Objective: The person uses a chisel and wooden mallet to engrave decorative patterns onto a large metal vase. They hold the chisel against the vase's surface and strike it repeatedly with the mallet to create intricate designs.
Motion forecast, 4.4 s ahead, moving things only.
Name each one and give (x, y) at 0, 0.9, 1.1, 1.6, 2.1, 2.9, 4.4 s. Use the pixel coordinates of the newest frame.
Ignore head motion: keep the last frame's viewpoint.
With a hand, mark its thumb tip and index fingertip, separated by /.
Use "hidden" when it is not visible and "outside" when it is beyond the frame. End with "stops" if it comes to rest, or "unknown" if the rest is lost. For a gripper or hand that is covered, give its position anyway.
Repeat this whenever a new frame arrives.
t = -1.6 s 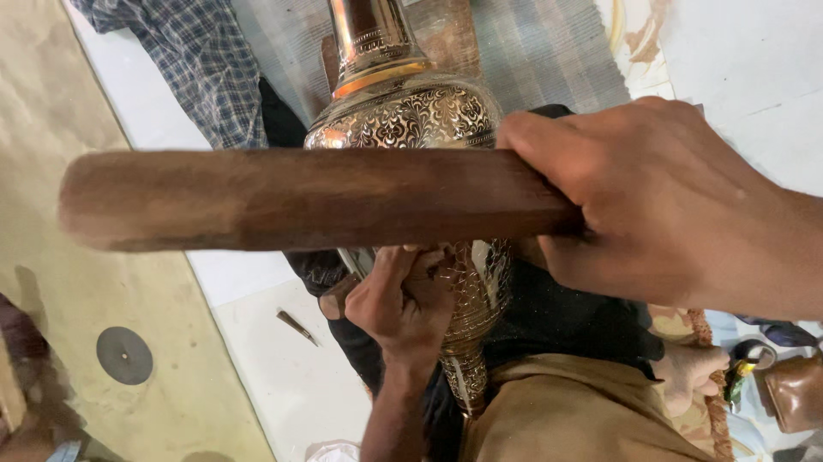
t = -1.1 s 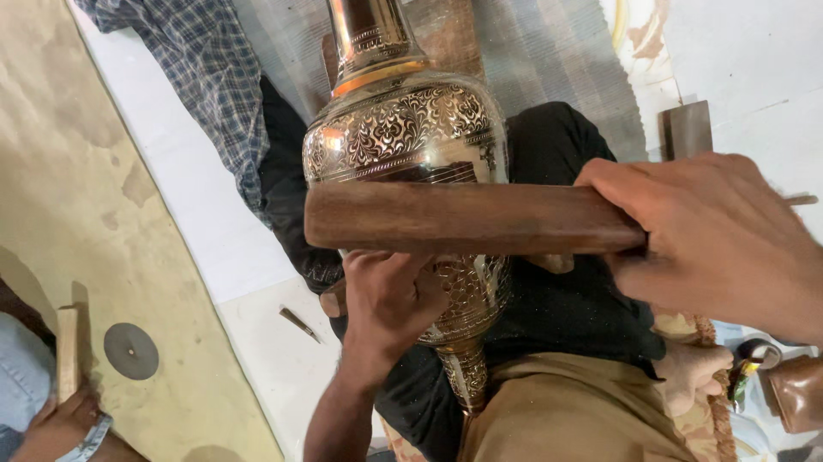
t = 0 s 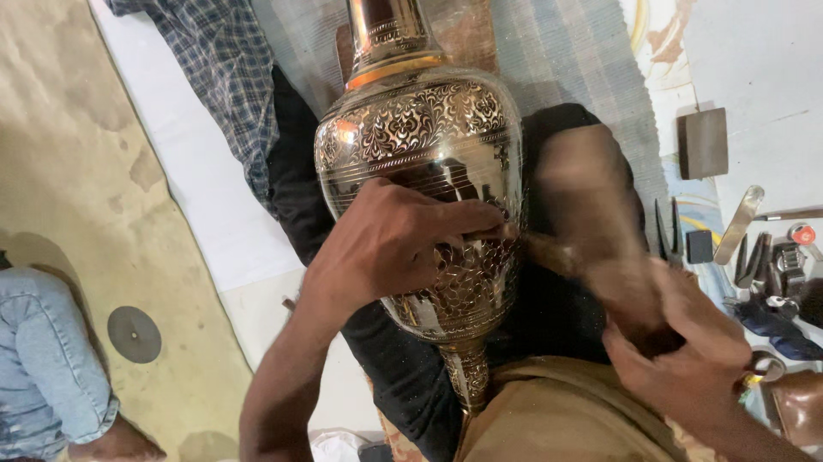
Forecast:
flat wooden mallet stick: (607, 244) (425, 231) (376, 227) (374, 241) (419, 188) (603, 238) (410, 222)
small metal engraving chisel: (491, 232) hidden hidden hidden hidden (467, 215) hidden
left hand: (449, 248)/(500, 217) (406, 271)/(376, 236) (408, 269)/(366, 236) (412, 263)/(397, 239) (416, 250)/(431, 220) (411, 238)/(467, 193) (407, 266)/(389, 233)
right hand: (616, 318)/(653, 257) (607, 244)/(448, 201) (585, 229)/(406, 193) (531, 230)/(371, 217) (600, 227)/(473, 157) (622, 312)/(651, 240) (575, 239)/(411, 183)

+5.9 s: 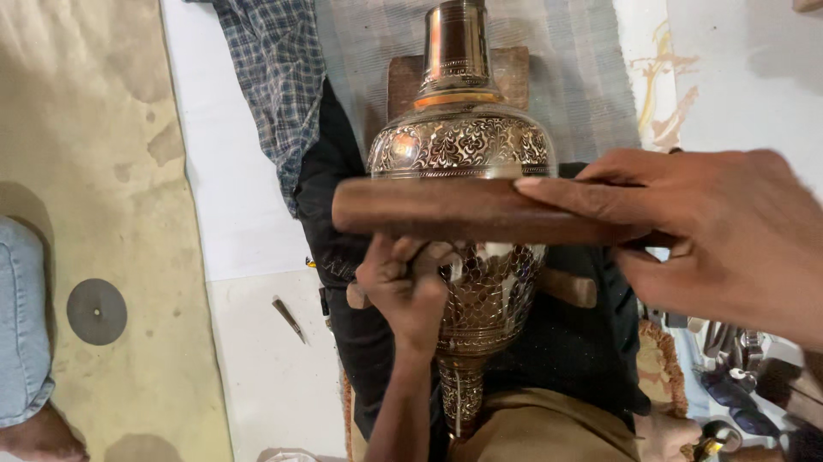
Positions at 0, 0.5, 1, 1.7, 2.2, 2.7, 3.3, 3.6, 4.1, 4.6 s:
flat wooden mallet stick: (499, 212) (628, 307) (603, 216) (567, 234) (612, 275) (621, 325) (601, 284) (603, 300) (609, 291) (574, 248)
small metal engraving chisel: hidden (488, 229) (496, 235) (526, 251) (546, 262) (542, 287) (552, 262) (545, 268) (546, 259) (518, 243)
left hand: (434, 240)/(425, 220) (490, 249)/(492, 213) (470, 249)/(497, 215) (488, 252)/(517, 220) (498, 262)/(564, 253) (520, 262)/(577, 279) (514, 240)/(574, 248) (521, 251)/(567, 262) (492, 247)/(556, 244) (462, 261)/(516, 227)
right hand: (637, 246)/(560, 179) (610, 353)/(621, 317) (619, 284)/(644, 221) (645, 291)/(627, 215) (598, 343)/(632, 299) (567, 340)/(591, 320) (572, 338)/(610, 289) (569, 351)/(589, 317) (585, 347)/(629, 301) (620, 319)/(641, 259)

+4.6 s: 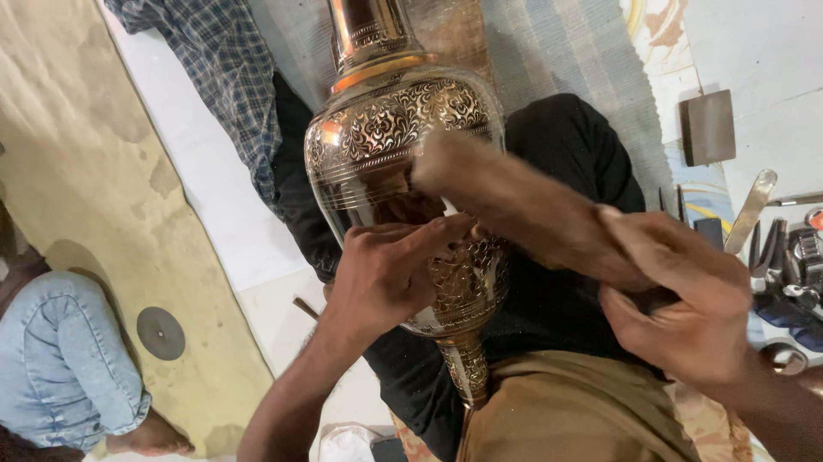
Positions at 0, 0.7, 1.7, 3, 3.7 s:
flat wooden mallet stick: (543, 218) (561, 167) (571, 259) (569, 228) (508, 216)
small metal engraving chisel: (465, 235) (445, 232) (497, 236) (466, 226) hidden
left hand: (412, 265)/(456, 220) (415, 245)/(443, 211) (454, 229)/(518, 224) (421, 255)/(467, 208) (416, 262)/(432, 238)
right hand: (610, 289)/(617, 221) (607, 260)/(613, 174) (573, 321)/(604, 271) (618, 298)/(634, 214) (613, 261)/(569, 189)

